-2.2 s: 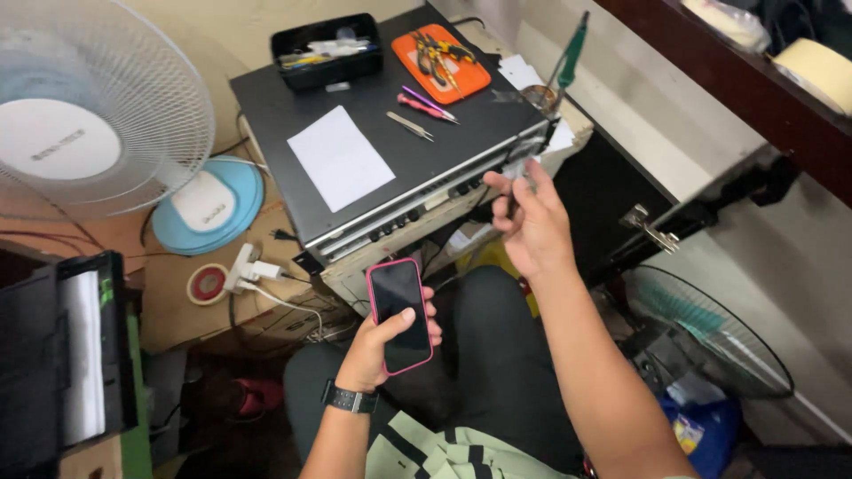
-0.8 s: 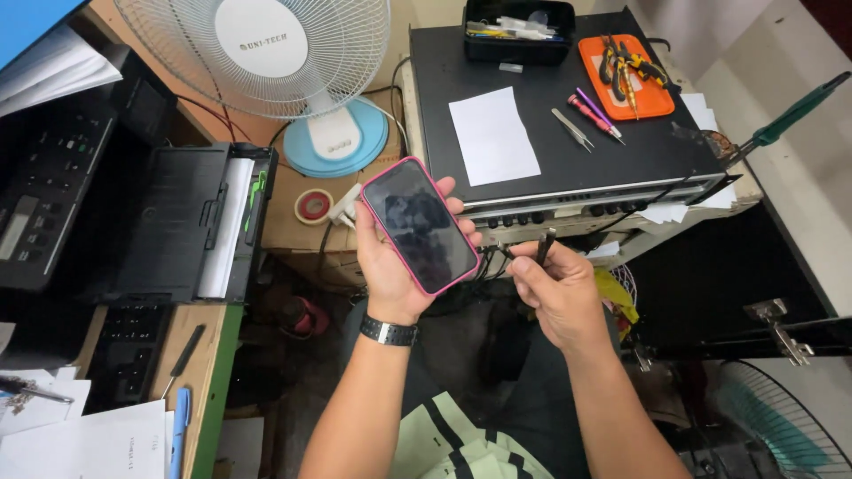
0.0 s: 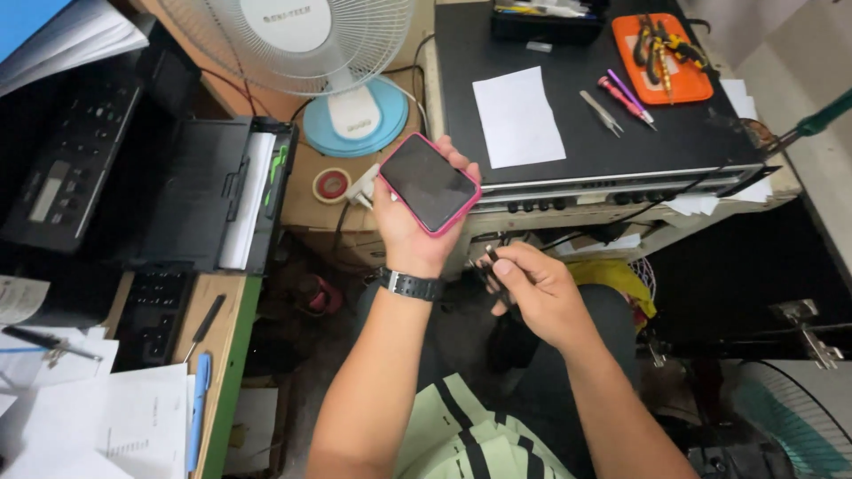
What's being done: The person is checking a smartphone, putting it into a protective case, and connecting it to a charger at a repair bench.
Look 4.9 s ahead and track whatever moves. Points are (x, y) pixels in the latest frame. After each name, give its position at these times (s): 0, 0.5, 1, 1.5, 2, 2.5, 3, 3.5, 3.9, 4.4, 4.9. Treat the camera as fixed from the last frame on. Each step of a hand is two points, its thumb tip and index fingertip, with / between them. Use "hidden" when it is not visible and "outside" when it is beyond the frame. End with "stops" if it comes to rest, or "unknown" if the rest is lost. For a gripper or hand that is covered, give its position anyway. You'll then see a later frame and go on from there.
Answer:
smartphone in pink case: (430, 184) (431, 185) (433, 183) (451, 190) (459, 173) (500, 114) (497, 122) (504, 127) stops
black charging cable: (495, 273) (481, 249) (489, 249) (494, 255) (493, 244) (496, 223) (491, 226) (499, 230) (511, 231) (518, 227) (524, 226)
left hand: (386, 166)/(441, 137) (379, 168)/(446, 136) (368, 167)/(461, 134) (391, 184)/(478, 147) (397, 158)/(493, 132) (477, 67)/(531, 100) (467, 82)/(527, 105) (478, 84)/(535, 109) (461, 92)/(533, 128) (466, 95)/(538, 129) (484, 97)/(533, 127)
right hand: (500, 261)/(484, 263) (488, 248)/(471, 252) (494, 252)/(477, 256) (497, 252)/(483, 259) (490, 233)/(473, 247) (542, 266)/(539, 258) (515, 279)/(514, 269) (511, 291)/(510, 284) (511, 293)/(510, 287) stops

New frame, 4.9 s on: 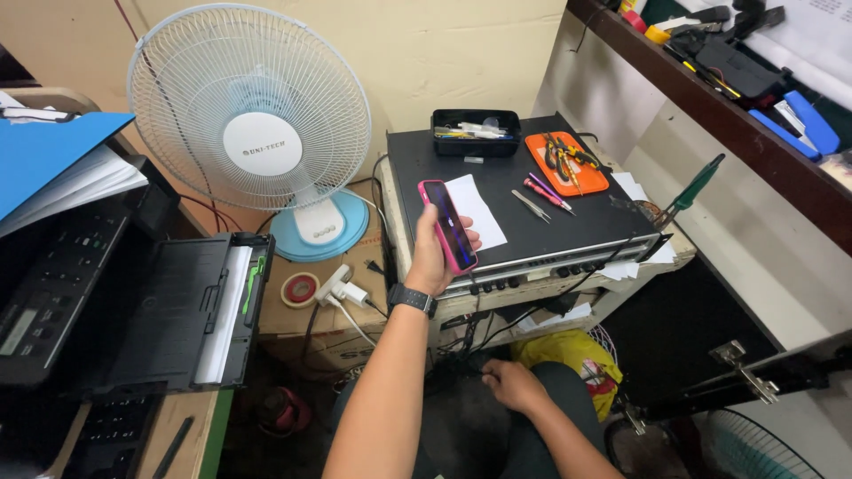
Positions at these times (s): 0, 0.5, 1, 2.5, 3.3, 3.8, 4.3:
smartphone in pink case: (447, 228) (451, 225) (464, 234) (469, 234) (467, 233) stops
black charging cable: (477, 306) (490, 304) (460, 313) (458, 319) (458, 318) (469, 313) (487, 306)
left hand: (427, 204)/(470, 224) (444, 206)/(469, 221) (441, 209)/(487, 209) (434, 210)/(487, 215) (434, 208)/(487, 212) (427, 202)/(474, 216) (437, 197)/(462, 212)
right hand: (484, 376)/(482, 371) (485, 378)/(482, 372) (483, 379)/(481, 374) (482, 376)/(479, 370) (481, 374)/(477, 371) (479, 373)/(474, 369) (496, 257)/(521, 224)

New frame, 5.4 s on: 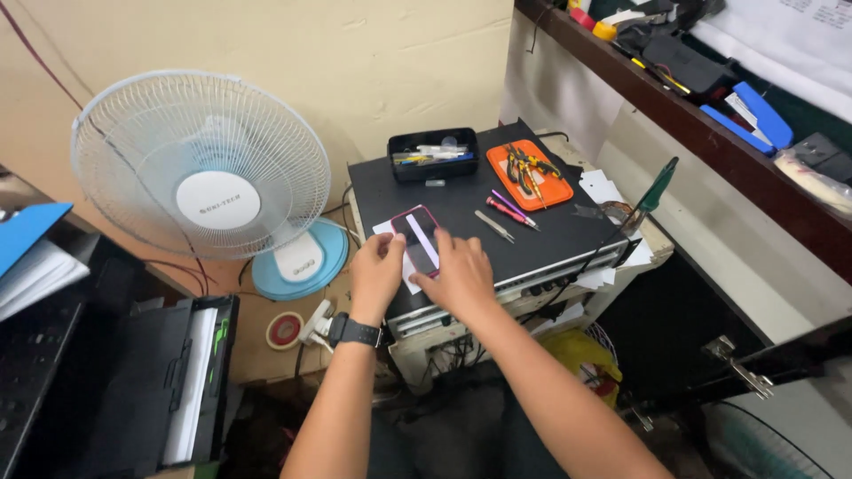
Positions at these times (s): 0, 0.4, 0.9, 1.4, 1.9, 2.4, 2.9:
purple craft knife: (511, 205) (511, 205) (494, 191) (534, 175) (530, 189) (510, 207) (503, 219)
small clear plastic cap: (435, 182) (435, 182) (450, 181) (466, 179) (479, 212) (468, 227) (461, 234)
left hand: (403, 235)/(393, 235) (428, 205)/(431, 202) (436, 189)/(438, 191) (468, 184)/(469, 175) (478, 221)/(486, 205) (463, 231)/(476, 220) (458, 239)/(471, 222)
right hand: (415, 278)/(438, 234) (500, 219)/(496, 213) (499, 200)/(492, 197) (541, 173)/(534, 166) (546, 184)/(538, 182) (524, 203)/(514, 199) (518, 216)/(509, 213)

